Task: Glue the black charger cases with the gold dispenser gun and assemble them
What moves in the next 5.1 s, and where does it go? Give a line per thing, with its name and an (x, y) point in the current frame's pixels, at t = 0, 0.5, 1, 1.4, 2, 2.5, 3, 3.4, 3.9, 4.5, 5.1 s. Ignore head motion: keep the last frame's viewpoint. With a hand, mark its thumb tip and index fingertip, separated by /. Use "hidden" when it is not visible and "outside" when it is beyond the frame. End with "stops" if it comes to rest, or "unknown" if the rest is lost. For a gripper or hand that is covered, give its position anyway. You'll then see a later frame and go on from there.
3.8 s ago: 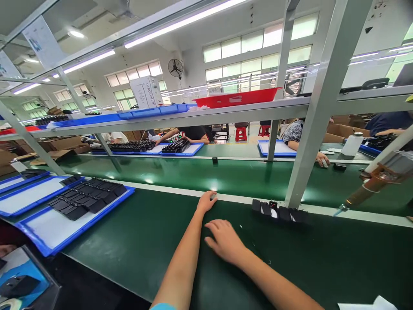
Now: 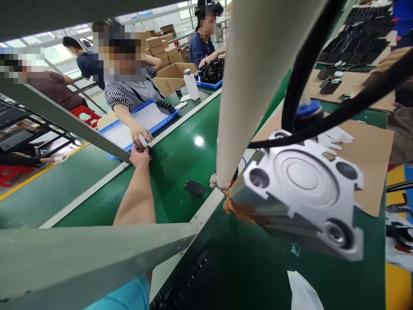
black charger case: (194, 187) (194, 187) (194, 187) (194, 187) (194, 187) (194, 187) (126, 237) (113, 308) (150, 285) outside outside

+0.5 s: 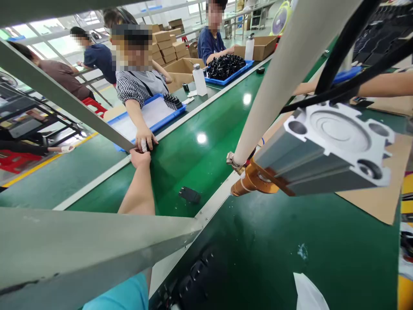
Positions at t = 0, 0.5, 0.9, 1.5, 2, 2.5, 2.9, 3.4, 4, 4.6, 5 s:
black charger case: (190, 195) (190, 195) (190, 195) (190, 195) (190, 195) (121, 250) outside (144, 309) outside outside outside

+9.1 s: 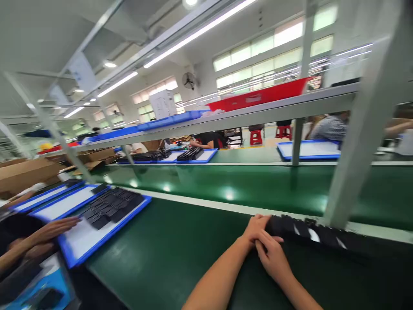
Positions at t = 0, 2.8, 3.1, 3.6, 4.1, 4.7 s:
left hand: (282, 241)/(274, 216) (274, 223)/(273, 213) (272, 234)/(275, 215) unknown

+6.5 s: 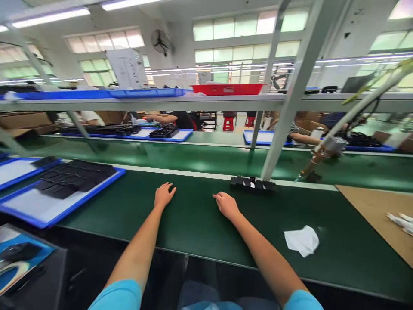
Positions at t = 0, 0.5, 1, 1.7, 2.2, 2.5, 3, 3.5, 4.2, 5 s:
gold dispenser gun: (316, 158) (316, 158) (316, 158) (316, 158) (316, 158) (316, 158) (316, 158) (319, 162) (300, 174) (289, 173)
black charger case with orange port: (314, 177) (314, 177) (314, 177) (314, 177) (282, 195) (272, 201) (261, 207) (254, 213) (251, 211) (248, 211)
right hand: (215, 203)/(214, 198) (214, 205)/(213, 198) (215, 204)/(215, 198) (219, 192)/(219, 188) unknown

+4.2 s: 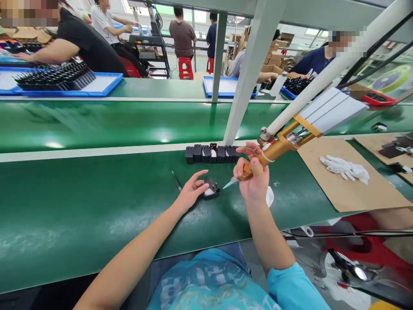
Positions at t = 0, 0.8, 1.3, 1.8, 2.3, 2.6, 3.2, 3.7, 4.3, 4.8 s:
gold dispenser gun: (277, 149) (262, 149) (258, 149) (246, 147) (244, 146) (260, 149) (280, 152) (285, 153) (280, 154) (279, 155)
black charger case with orange port: (211, 189) (206, 190) (205, 189) (207, 191) (207, 188) (204, 186) hidden hidden (198, 199) (199, 220)
left hand: (208, 183)/(209, 172) (211, 195)/(210, 184) (209, 195)/(208, 184) (213, 196)/(209, 185) (212, 194)/(209, 184) (213, 193)/(210, 178) (209, 196)/(219, 188) (215, 200)/(218, 192) (187, 176)/(197, 178) (181, 201)/(192, 191)
right hand: (253, 157)/(249, 146) (249, 153)/(243, 151) (246, 152)/(243, 145) (232, 154)/(228, 143) (242, 158)/(236, 144) (261, 158)/(252, 146) (277, 162)/(267, 154) (279, 164)/(270, 153) (282, 163)/(275, 152) (282, 162)/(275, 151)

